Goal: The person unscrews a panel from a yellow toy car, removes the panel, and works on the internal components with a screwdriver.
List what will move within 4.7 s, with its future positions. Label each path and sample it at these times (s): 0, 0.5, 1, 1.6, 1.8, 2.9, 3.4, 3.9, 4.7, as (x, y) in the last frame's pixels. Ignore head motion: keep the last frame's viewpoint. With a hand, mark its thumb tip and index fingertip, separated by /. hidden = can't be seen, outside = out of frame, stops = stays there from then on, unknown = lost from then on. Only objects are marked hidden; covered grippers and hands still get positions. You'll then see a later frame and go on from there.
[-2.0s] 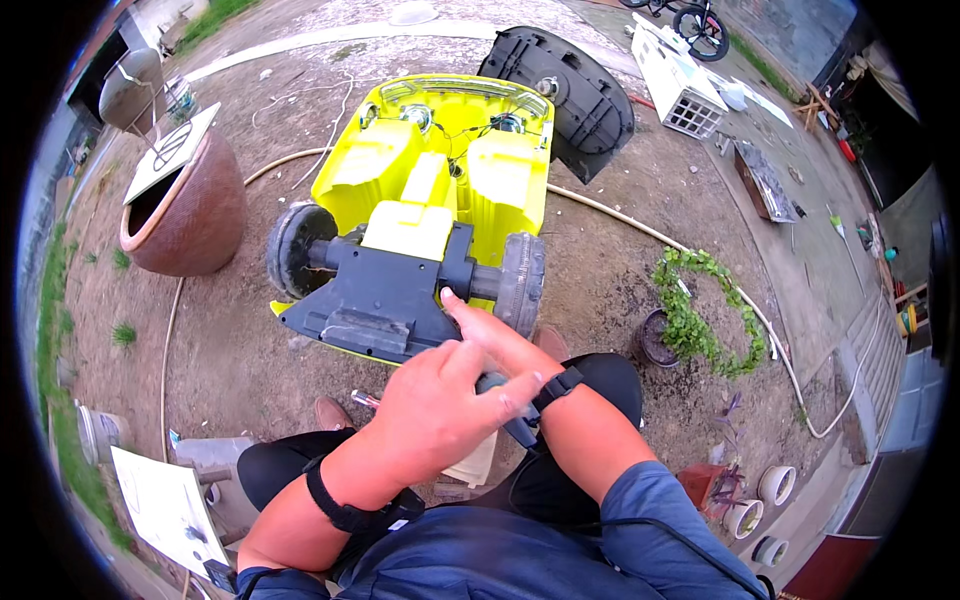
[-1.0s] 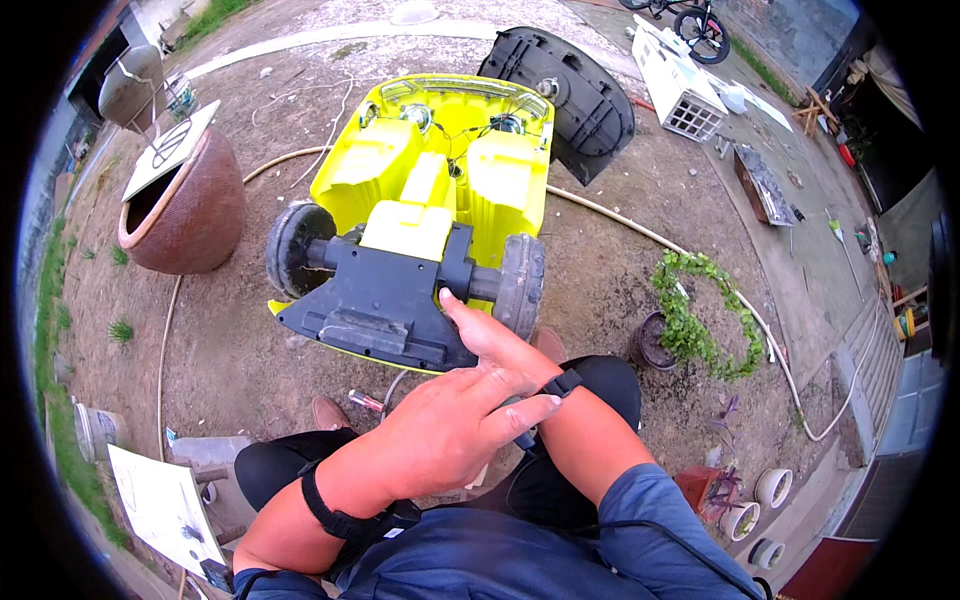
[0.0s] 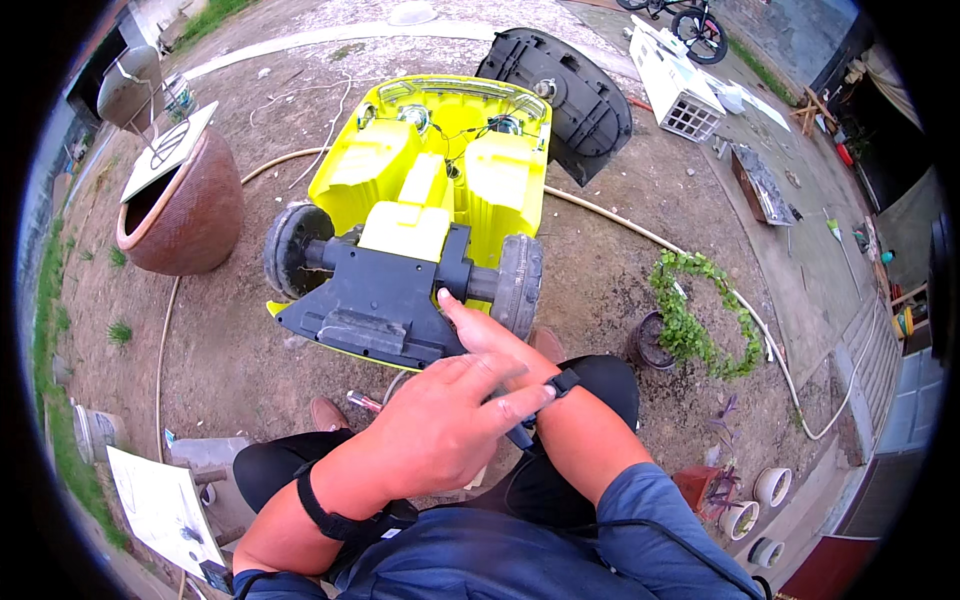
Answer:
yellow ride-on toy car: (425, 208) (427, 210) (428, 210) (420, 211) (416, 209) (390, 230) stops
black plastic cover panel: (375, 304) (375, 304) (377, 304) (377, 307) (377, 303) (382, 293) (363, 270) (339, 265) (190, 319)
green and orange screwdriver: (497, 394) (491, 398) (493, 411) (503, 435) (489, 415) (264, 338) (337, 366) (315, 346) (177, 363)
left hand: (511, 423)/(546, 395) (489, 424)/(533, 395) (499, 430)/(535, 391) (495, 444)/(523, 401) (502, 419)/(500, 376) (283, 329)/(269, 310) (321, 327)/(322, 316) (298, 306)/(300, 293) (183, 338)/(179, 340)
right hand: (442, 283)/(414, 303) (440, 288)/(413, 310) (442, 288)/(413, 309) (439, 291)/(420, 309) (443, 286)/(420, 310) (428, 304)/(431, 302) (427, 286)/(417, 284) (407, 311)/(401, 284) (525, 236)/(501, 217)

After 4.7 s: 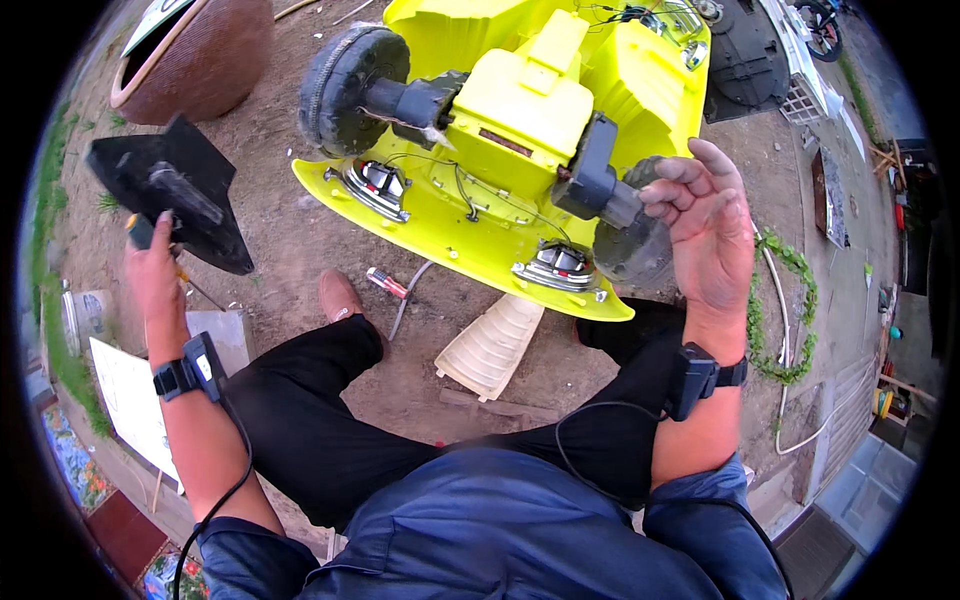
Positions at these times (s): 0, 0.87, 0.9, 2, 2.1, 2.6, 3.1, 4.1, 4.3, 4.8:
black plastic cover panel: (177, 187) (315, 242) stops
green and orange screwdriver: (158, 249) (238, 181) (240, 177) (277, 128) (277, 130) (286, 143) (294, 107) (315, 102) (316, 110) (314, 102)
left hand: (166, 213)/(162, 216) (262, 175)/(241, 162) (268, 170)/(246, 155) (308, 128)/(292, 112) (307, 129)/(290, 114) (309, 151)/(290, 134) (322, 112)/(299, 83) (340, 114)/(304, 78) (340, 119)/(300, 82) (340, 111)/(295, 73)
right hand: (738, 195)/(688, 141) (714, 185)/(724, 155) (717, 184)/(731, 158) (682, 217)/(698, 189) (682, 211)/(696, 188) (682, 208)/(694, 184) stops

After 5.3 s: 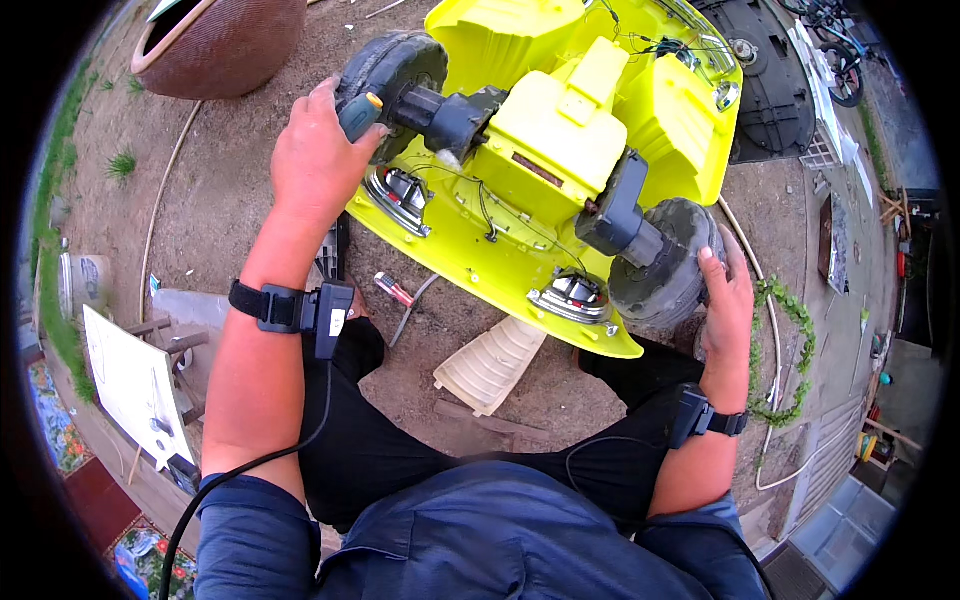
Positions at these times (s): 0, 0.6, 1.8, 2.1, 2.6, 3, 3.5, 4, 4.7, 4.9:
green and orange screwdriver: (358, 117) (354, 135) stops
right hand: (706, 249)/(717, 226) (701, 254)/(719, 228) (679, 277)/(719, 241) (704, 221)/(695, 215) (707, 216)/(695, 214) (676, 273)/(720, 234) (647, 309)/(724, 257) (704, 236)/(709, 220) (707, 230)/(709, 219) (695, 259)/(721, 233)

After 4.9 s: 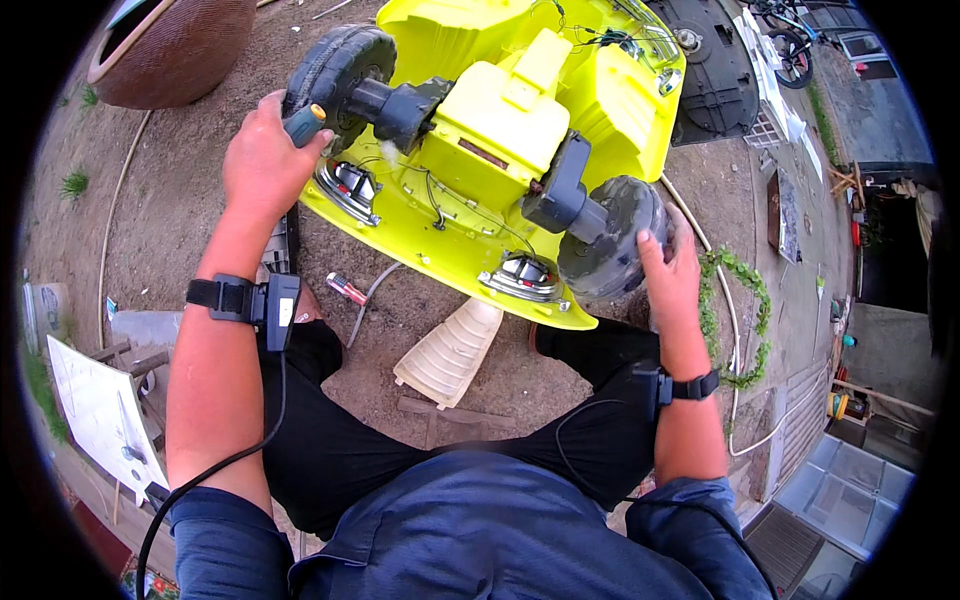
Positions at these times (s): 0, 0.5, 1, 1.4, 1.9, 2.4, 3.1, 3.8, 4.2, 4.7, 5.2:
right hand: (643, 232)/(668, 207) (631, 261)/(658, 234) (652, 233)/(648, 214) (660, 220)/(639, 208) (659, 216)/(634, 209) (620, 259)/(644, 228) (625, 265)/(640, 244) (604, 283)/(634, 261) (611, 279)/(635, 257) (613, 277)/(637, 257) (638, 259)/(701, 233)

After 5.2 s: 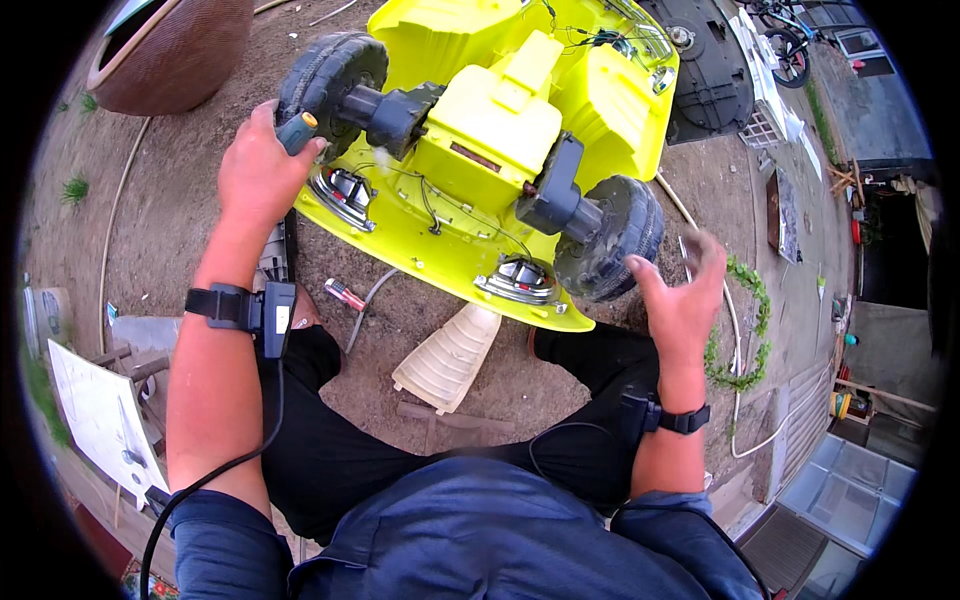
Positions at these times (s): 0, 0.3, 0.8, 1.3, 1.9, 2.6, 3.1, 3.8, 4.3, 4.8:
yellow ride-on toy car: (483, 142) (486, 140) (483, 141) (479, 136) (474, 136) (473, 142) (477, 142) (481, 132) (472, 140) (548, 148)
green and orange screwdriver: (295, 133) (302, 133) (299, 133) (286, 125) (277, 138) (273, 140) (267, 143) (259, 156) (263, 152) (186, 214)
left hand: (313, 140)/(273, 103) (316, 140)/(278, 104) (313, 142)/(276, 107) (310, 137)/(280, 105) (296, 159)/(297, 145) (293, 158)/(292, 145) (289, 158)/(289, 146) (293, 166)/(287, 157) (291, 167)/(286, 153) (226, 172)/(225, 146)
right hand: (633, 260)/(696, 232) (548, 229)/(585, 134) (546, 232)/(579, 133) (549, 235)/(581, 134) (558, 239)/(592, 140) (556, 239)/(589, 137) (556, 230)/(593, 146) (629, 220)/(639, 204) (648, 233)/(644, 211) (664, 223)/(652, 216)

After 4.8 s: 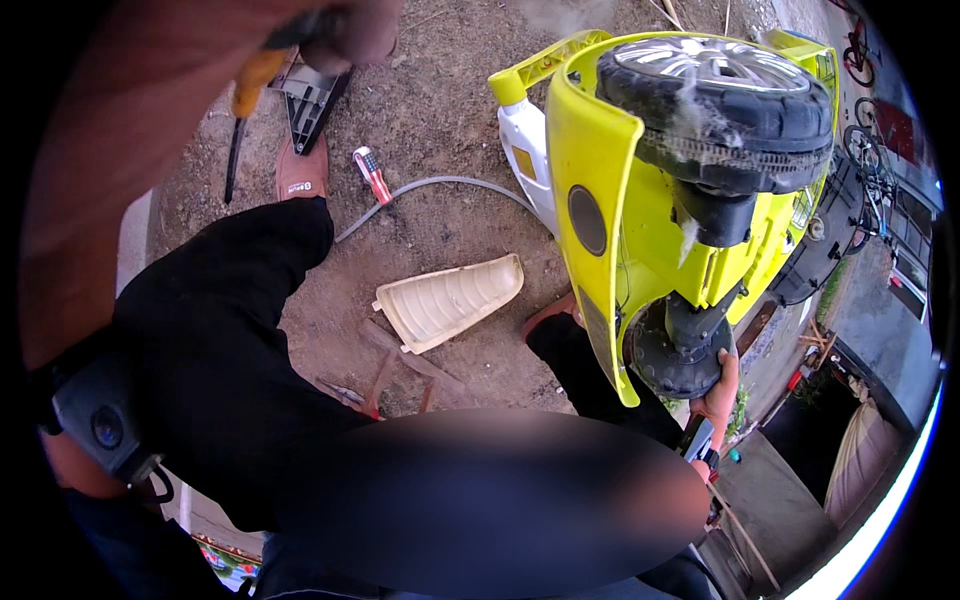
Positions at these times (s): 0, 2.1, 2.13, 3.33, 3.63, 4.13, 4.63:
green and orange screwdriver: (262, 67) (755, 432) (766, 424) (746, 412) (759, 362) (728, 405) (723, 405)
right hand: (723, 350)/(713, 328) (727, 350)/(740, 328) stops

